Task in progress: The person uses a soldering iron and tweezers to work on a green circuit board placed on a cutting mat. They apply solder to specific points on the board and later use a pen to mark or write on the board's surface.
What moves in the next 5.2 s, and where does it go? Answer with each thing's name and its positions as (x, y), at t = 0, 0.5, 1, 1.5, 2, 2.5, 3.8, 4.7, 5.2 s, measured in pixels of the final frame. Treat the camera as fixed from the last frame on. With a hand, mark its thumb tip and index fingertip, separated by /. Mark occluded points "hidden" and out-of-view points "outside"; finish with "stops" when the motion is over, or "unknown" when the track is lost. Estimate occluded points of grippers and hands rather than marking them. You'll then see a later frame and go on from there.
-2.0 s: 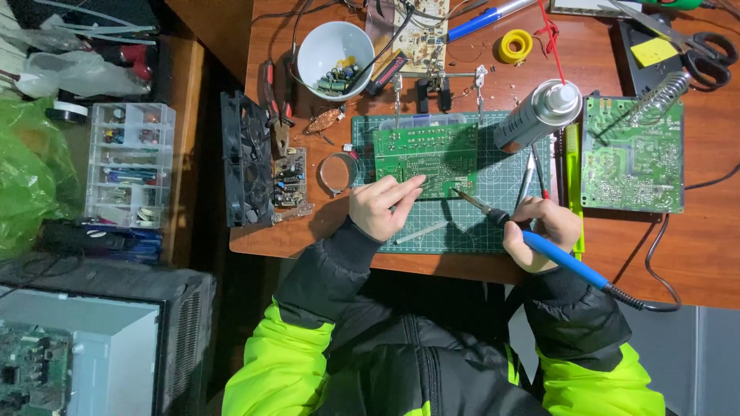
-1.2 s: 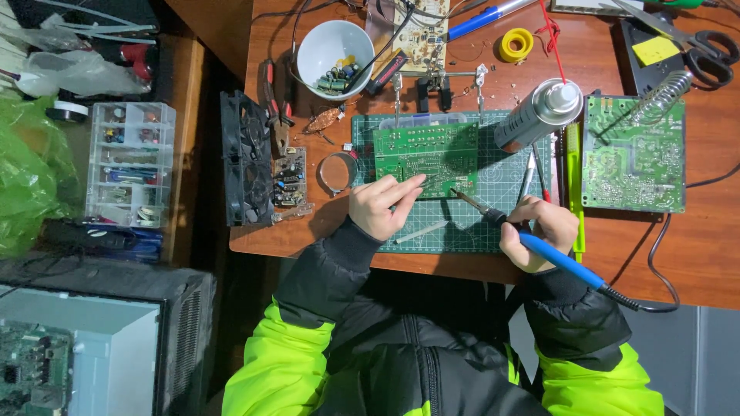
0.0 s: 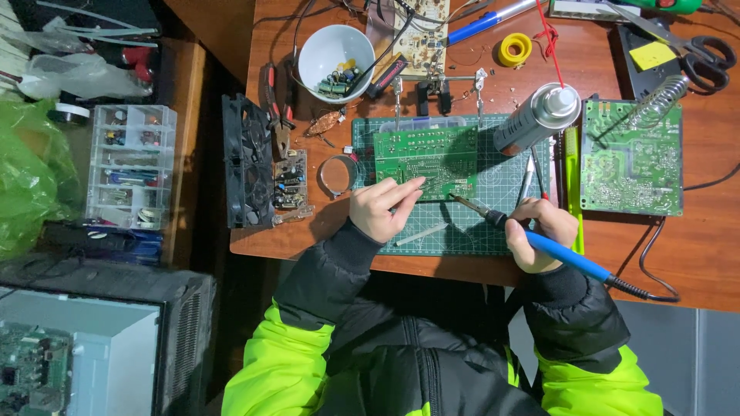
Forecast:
right hand: (510, 217)/(509, 224) (514, 214)/(512, 223) (516, 212)/(513, 222) (523, 209)/(520, 222) (522, 209)/(519, 222) (519, 208)/(515, 218) (520, 208)/(515, 217) (523, 207)/(518, 217) (526, 207)/(521, 216)

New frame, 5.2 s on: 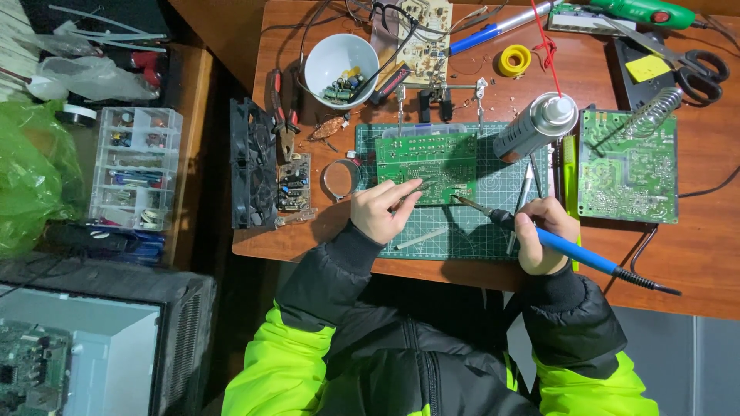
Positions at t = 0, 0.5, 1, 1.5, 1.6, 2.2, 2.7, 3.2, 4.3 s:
blue-handled soldering iron: (548, 238) (548, 239) (546, 238) (568, 245) stops
black tweezers: hidden hidden hidden (436, 224) (444, 221) (447, 220) (454, 218) (456, 221) (426, 204)
left hand: (416, 193)/(421, 184) (416, 192)/(421, 183) (416, 193)/(421, 183) (438, 219)/(439, 207) (444, 217)/(444, 215) (443, 218)/(445, 216) (452, 218)/(458, 214) (451, 219)/(459, 218) (426, 204)/(431, 205)
right hand: (525, 212)/(520, 220) (522, 213)/(518, 223) (522, 210)/(518, 220) (562, 224)/(558, 226) stops

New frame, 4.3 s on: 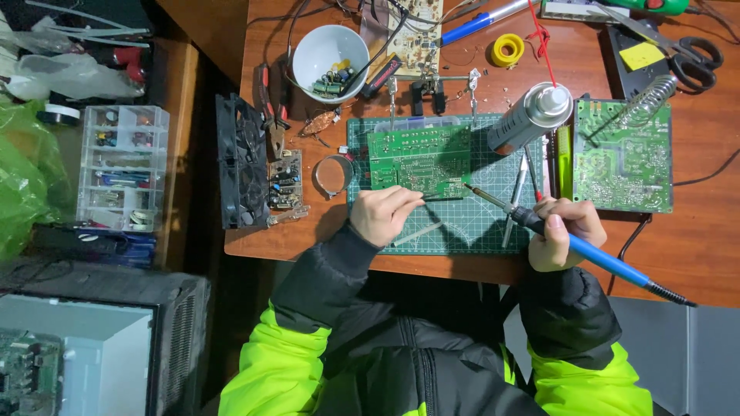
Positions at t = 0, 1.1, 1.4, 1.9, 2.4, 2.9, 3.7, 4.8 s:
blue-handled soldering iron: (561, 238) (563, 242) (562, 241) (560, 239) (559, 239) (569, 228) (553, 226) (545, 226)
black tweezers: (421, 200) (428, 213) (441, 218) (441, 217) (443, 218) (429, 218) (417, 200) (418, 200)
left hand: (421, 199)/(426, 201) (429, 208)/(432, 208) (440, 216)/(440, 215) (439, 218)/(436, 217) (441, 217)/(437, 218) (435, 214)/(431, 210) (418, 198)/(413, 202) (416, 201)/(417, 199)
right hand: (558, 214)/(551, 221) (561, 218)/(555, 225) (558, 218)/(552, 225) (555, 218)/(548, 225) (554, 216)/(549, 223) (556, 202)/(552, 207) (531, 201)/(524, 210) (513, 199)/(514, 214)

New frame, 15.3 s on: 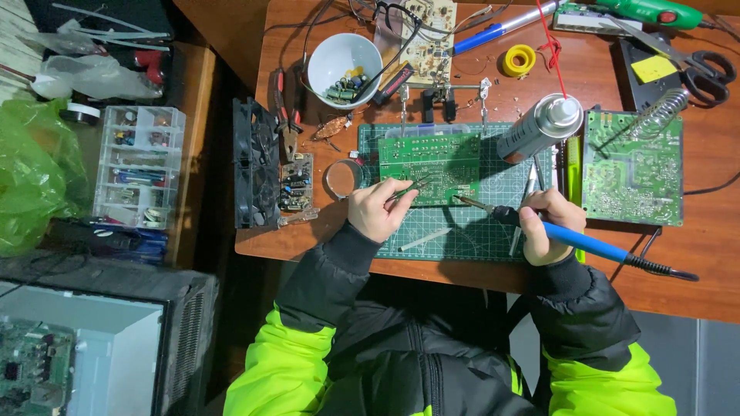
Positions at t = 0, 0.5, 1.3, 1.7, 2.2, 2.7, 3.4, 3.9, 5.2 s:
blue-handled soldering iron: (553, 231) (551, 230) (552, 230) (552, 230) (553, 229) (574, 236) (573, 235) (576, 234) (555, 236)
black tweezers: (408, 187) (408, 189) (410, 188) (410, 188) (410, 188) (435, 230) (446, 221) (433, 208) (430, 207)
left hand: (413, 192)/(410, 189) (413, 191)/(411, 189) (413, 191)/(412, 189) (413, 191)/(412, 189) (413, 191)/(412, 189) (439, 221)/(441, 216) (442, 224)/(446, 219) (437, 213)/(439, 210) (429, 210)/(429, 206)
right hand: (526, 203)/(522, 216) (523, 202)/(520, 216) (522, 202)/(519, 214) (524, 201)/(521, 216) (524, 200)/(522, 216) (564, 213)/(557, 219) (558, 211)/(550, 219) (567, 209)/(558, 217) (523, 207)/(522, 223)

